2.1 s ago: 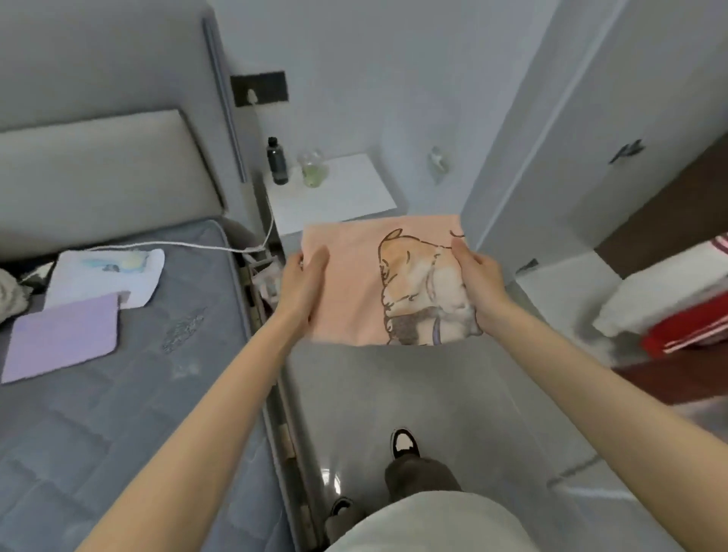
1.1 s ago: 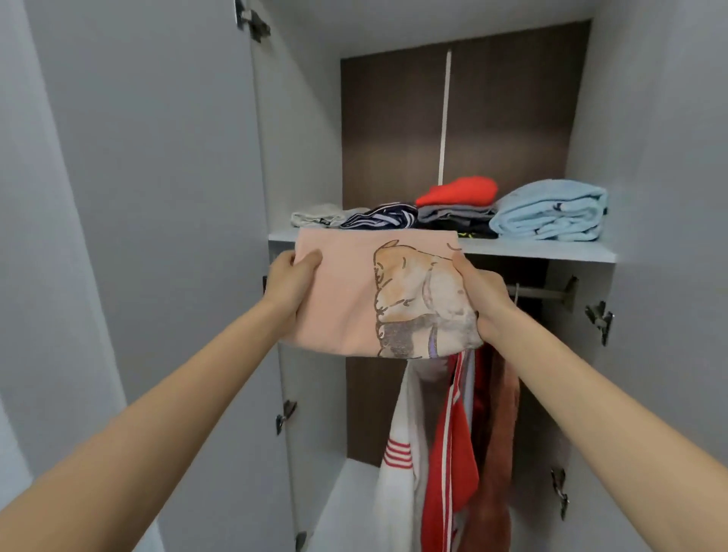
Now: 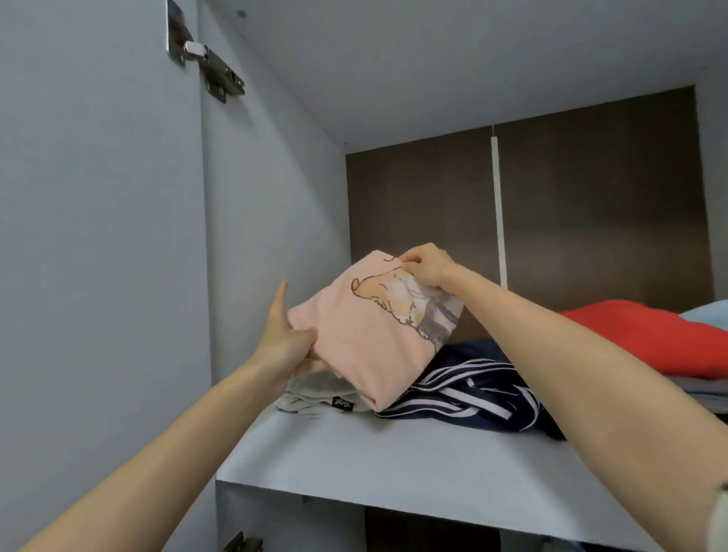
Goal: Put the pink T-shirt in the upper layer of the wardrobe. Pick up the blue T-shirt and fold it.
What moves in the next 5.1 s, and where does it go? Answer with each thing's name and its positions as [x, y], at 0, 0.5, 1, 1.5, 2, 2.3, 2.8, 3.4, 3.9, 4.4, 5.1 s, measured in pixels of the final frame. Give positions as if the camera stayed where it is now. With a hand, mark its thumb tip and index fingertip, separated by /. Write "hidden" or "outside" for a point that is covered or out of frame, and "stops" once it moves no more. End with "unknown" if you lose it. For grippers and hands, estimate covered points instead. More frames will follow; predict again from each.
pink T-shirt with cartoon print: [375, 327] [359, 362] [349, 372] [341, 395] [341, 395] [341, 395] hidden hidden hidden hidden hidden
left hand: [313, 336]/[285, 282] [309, 344]/[302, 342] [339, 363]/[329, 356] [345, 350]/[349, 330] [582, 551]/[563, 444] unknown
right hand: [401, 261]/[392, 264] [339, 332]/[342, 322] [331, 346]/[329, 340] [377, 326]/[364, 315] outside unknown

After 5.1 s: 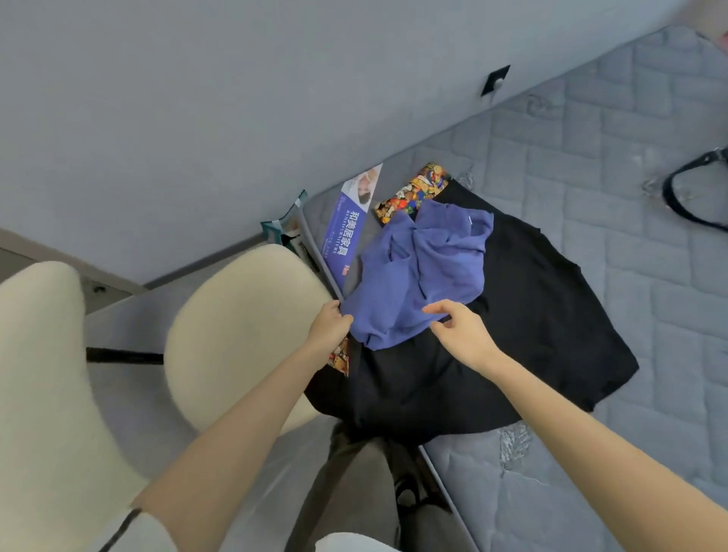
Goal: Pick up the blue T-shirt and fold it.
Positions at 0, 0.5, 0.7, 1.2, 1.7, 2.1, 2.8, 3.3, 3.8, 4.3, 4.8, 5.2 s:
blue T-shirt with flower embroidery: [419, 271] [419, 271] [420, 258] [413, 285] [468, 436] [487, 512] outside outside outside outside outside outside
left hand: [347, 317]/[350, 310] [368, 306]/[358, 296] [345, 305]/[354, 302] [366, 365]/[341, 376] outside/[410, 489] outside outside outside outside [722, 537]/[694, 454] outside outside
right hand: [437, 324]/[425, 310] [407, 279]/[387, 250] [404, 289]/[396, 288] [436, 336]/[426, 332] [589, 497]/[567, 479] outside outside outside outside outside outside outside

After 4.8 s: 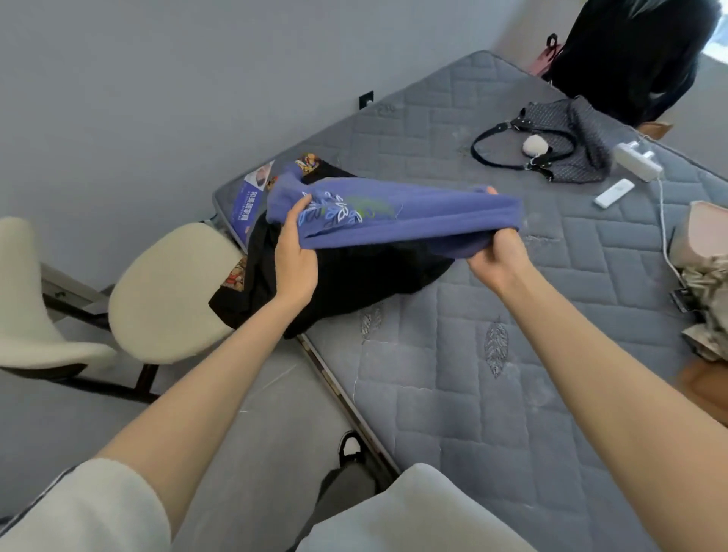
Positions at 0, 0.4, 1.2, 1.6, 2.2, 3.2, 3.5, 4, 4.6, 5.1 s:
blue T-shirt with flower embroidery: [392, 214] [426, 316] [441, 386] [432, 376] [404, 352] [420, 359] [442, 367] [455, 371] [470, 364] [456, 368]
left hand: [307, 233]/[307, 199] [355, 394]/[362, 382] [387, 498]/[389, 482] [353, 383]/[348, 371] [342, 334]/[324, 330] [383, 349]/[386, 334] [415, 348]/[423, 338] [482, 301]/[486, 291] [499, 298]/[512, 303] [460, 317]/[458, 318]
right hand: [482, 195]/[473, 195] [522, 370]/[500, 348] [532, 500]/[525, 492] [454, 390]/[444, 387] [344, 305]/[343, 297] [398, 298]/[393, 295] [480, 333]/[472, 327] [512, 329]/[516, 333] [513, 341]/[509, 330] [495, 341]/[495, 333]

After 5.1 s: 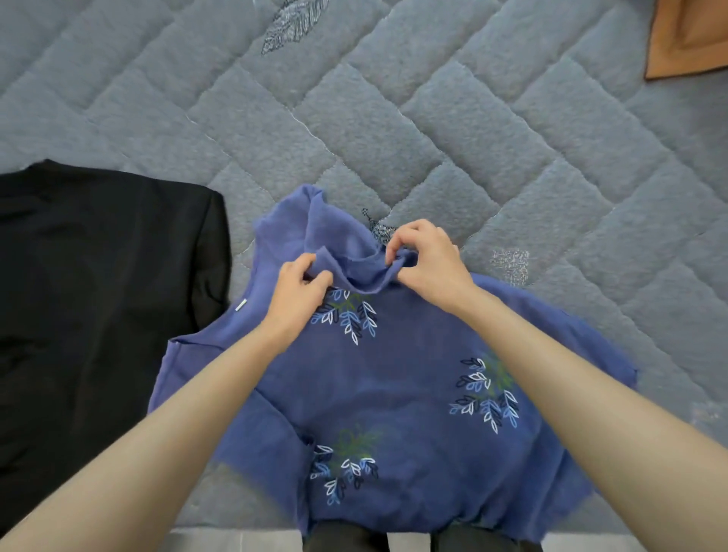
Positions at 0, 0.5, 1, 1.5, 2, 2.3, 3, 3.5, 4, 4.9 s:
blue T-shirt with flower embroidery: [387, 381] [380, 399] [362, 401] [385, 422] [433, 440] [428, 451] [418, 428] [339, 407] [386, 416] [403, 415]
left hand: [321, 281]/[321, 285] [266, 347]/[279, 317] [221, 407]/[157, 367] [230, 434]/[209, 383] [389, 515]/[376, 463] [337, 491]/[334, 477] [272, 445]/[265, 431] [164, 431]/[166, 403] [330, 519]/[310, 466] [360, 477]/[338, 454]
right hand: [399, 269]/[388, 261] [370, 326]/[375, 301] [312, 274]/[246, 232] [331, 280]/[326, 270] [491, 364]/[484, 343] [420, 386]/[447, 384] [382, 300]/[379, 279] [339, 253]/[334, 237] [503, 366]/[485, 363] [524, 414]/[530, 404]

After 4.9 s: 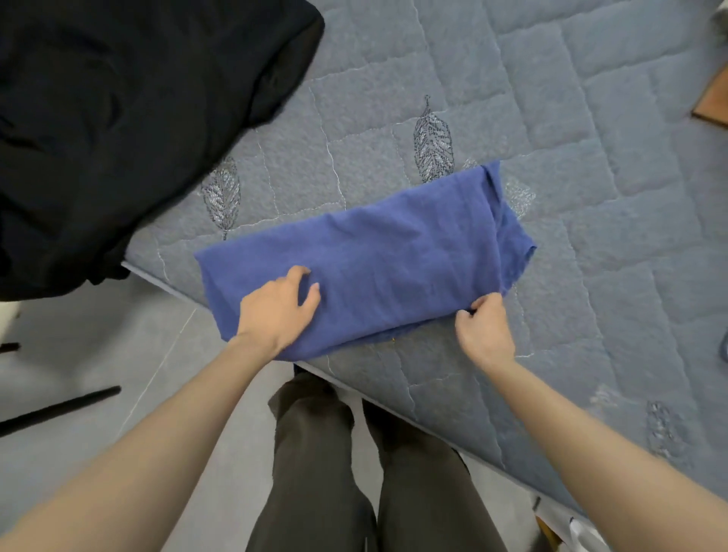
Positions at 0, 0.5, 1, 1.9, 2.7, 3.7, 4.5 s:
blue T-shirt with flower embroidery: [370, 267] [390, 277] [363, 283] outside [488, 386] [508, 366] [514, 481]
left hand: [315, 280]/[304, 265] [438, 215]/[416, 203] [410, 248]/[449, 176] outside [410, 350]/[411, 342] [533, 318]/[517, 302] [566, 403]/[540, 410]
right hand: [466, 312]/[475, 307] [444, 295]/[447, 304] [444, 317]/[492, 322] outside [465, 475]/[473, 477] [547, 399]/[547, 409] outside

